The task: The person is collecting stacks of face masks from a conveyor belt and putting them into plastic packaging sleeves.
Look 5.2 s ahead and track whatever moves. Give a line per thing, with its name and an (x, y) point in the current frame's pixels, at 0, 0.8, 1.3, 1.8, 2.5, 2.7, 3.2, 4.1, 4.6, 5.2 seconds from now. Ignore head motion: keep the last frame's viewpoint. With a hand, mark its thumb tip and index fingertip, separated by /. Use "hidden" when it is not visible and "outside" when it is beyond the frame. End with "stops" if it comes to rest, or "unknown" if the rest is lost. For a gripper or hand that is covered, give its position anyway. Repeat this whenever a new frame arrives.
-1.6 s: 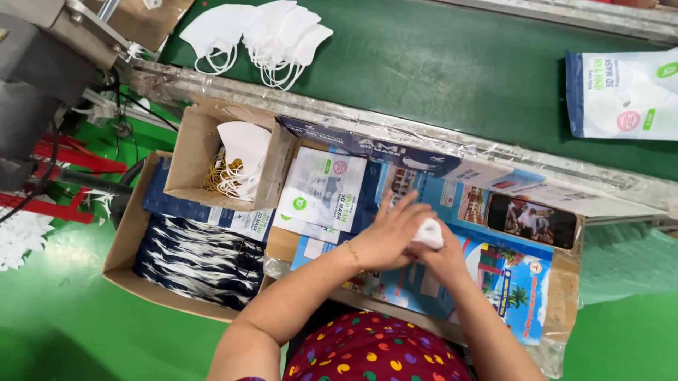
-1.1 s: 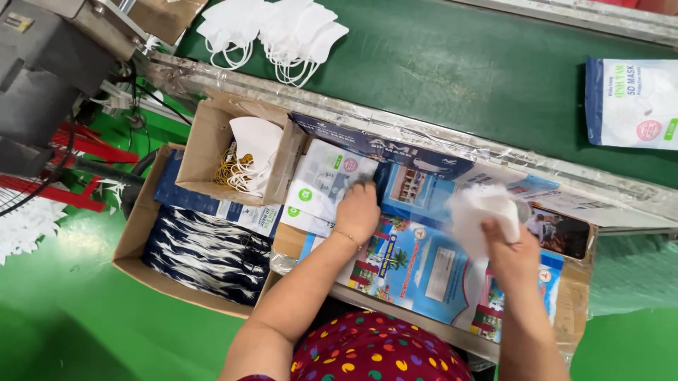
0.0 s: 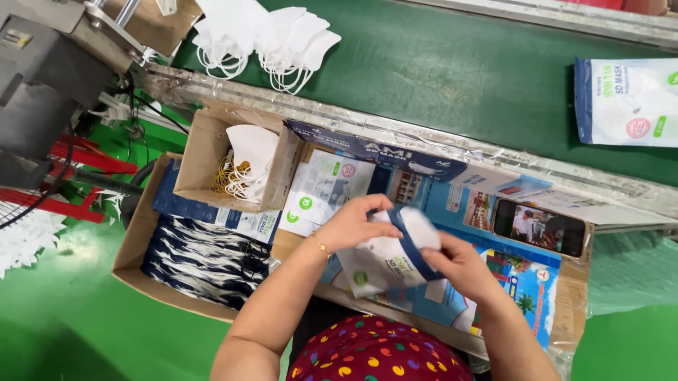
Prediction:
white and navy plastic sleeve: (387, 257) (431, 232) (657, 145) stops
stack of white face masks: (293, 42) (293, 42) (293, 42) (293, 42) (293, 42) (293, 42) (371, 7) (423, 232) (461, 211) (409, 226)
white and navy plastic sleeve: (337, 185) (337, 185) (337, 185) (337, 185) (337, 185) (337, 185) (337, 185) (337, 185) (331, 187) (367, 187)
left hand: (401, 238)/(399, 221) (412, 232)/(415, 219) (491, 250)/(491, 223) (490, 249)/(485, 223) (453, 249)/(453, 240) (428, 190)/(442, 158) (362, 61)/(365, 33) (402, 243)/(419, 203) (376, 198)/(373, 190) (391, 220)/(386, 216)
right hand: (422, 256)/(417, 243) (480, 235)/(471, 224) (500, 224)/(489, 217) (479, 230)/(469, 224) (453, 232)/(449, 226) (443, 241)/(444, 235) (443, 235)/(440, 224) (415, 249)/(419, 227) (456, 235)/(462, 224) (414, 241)/(417, 221)

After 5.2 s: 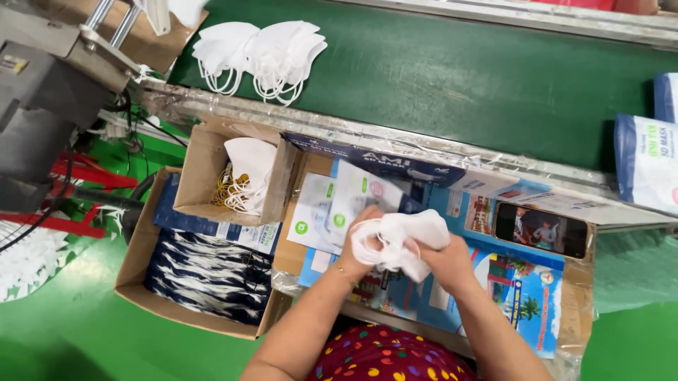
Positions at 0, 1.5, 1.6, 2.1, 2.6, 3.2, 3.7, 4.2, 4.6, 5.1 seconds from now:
white and navy plastic sleeve: (366, 199) (455, 215) (576, 176) hidden hidden hidden hidden hidden hidden hidden
stack of white face masks: (284, 55) (284, 55) (284, 55) (284, 55) (292, 31) (418, 222) (418, 243) (451, 231) (387, 256) (428, 237)
white and navy plastic sleeve: hidden (376, 215) (393, 215) (346, 220) (333, 212) (333, 212) (333, 212) (327, 227) (334, 223) (356, 215)
left hand: (390, 230)/(385, 226) (365, 213)/(363, 201) (361, 207)/(350, 187) (324, 194)/(312, 167) (295, 62)/(282, 29) (383, 229)/(376, 171) (392, 252)/(407, 219) (368, 239)/(363, 218) (378, 240)/(376, 229) (396, 238)/(393, 233)
right hand: (414, 251)/(416, 230) (482, 243)/(481, 233) (528, 233)/(516, 222) (481, 234)/(478, 225) (450, 239)/(449, 231) (429, 241)/(442, 214) (414, 256)/(416, 235) (456, 243)/(457, 234) (395, 258)/(400, 235) (420, 237)/(425, 229)

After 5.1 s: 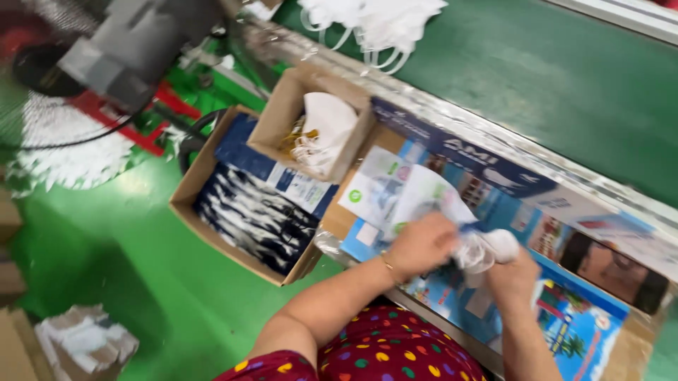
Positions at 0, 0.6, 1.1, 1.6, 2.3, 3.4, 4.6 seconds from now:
white and navy plastic sleeve: (429, 206) (441, 288) (437, 290) (670, 169) outside outside hidden
stack of white face masks: (400, 21) (400, 21) (400, 21) outside (487, 229) (545, 316) (504, 342)
white and navy plastic sleeve: (375, 185) (375, 185) (375, 185) (375, 185) (375, 185) (399, 174) (455, 316)
left hand: (455, 241)/(452, 235) (468, 258)/(464, 251) (465, 266)/(463, 254) (415, 69)/(411, 5) (465, 243)/(482, 187) (439, 203)/(438, 191) (504, 336)/(507, 324)
right hand: (476, 247)/(482, 240) (473, 288)/(467, 278) (467, 270)/(470, 255) (592, 250)/(585, 226) (493, 252)/(507, 231) (534, 296)/(532, 291) (469, 349)/(469, 340)

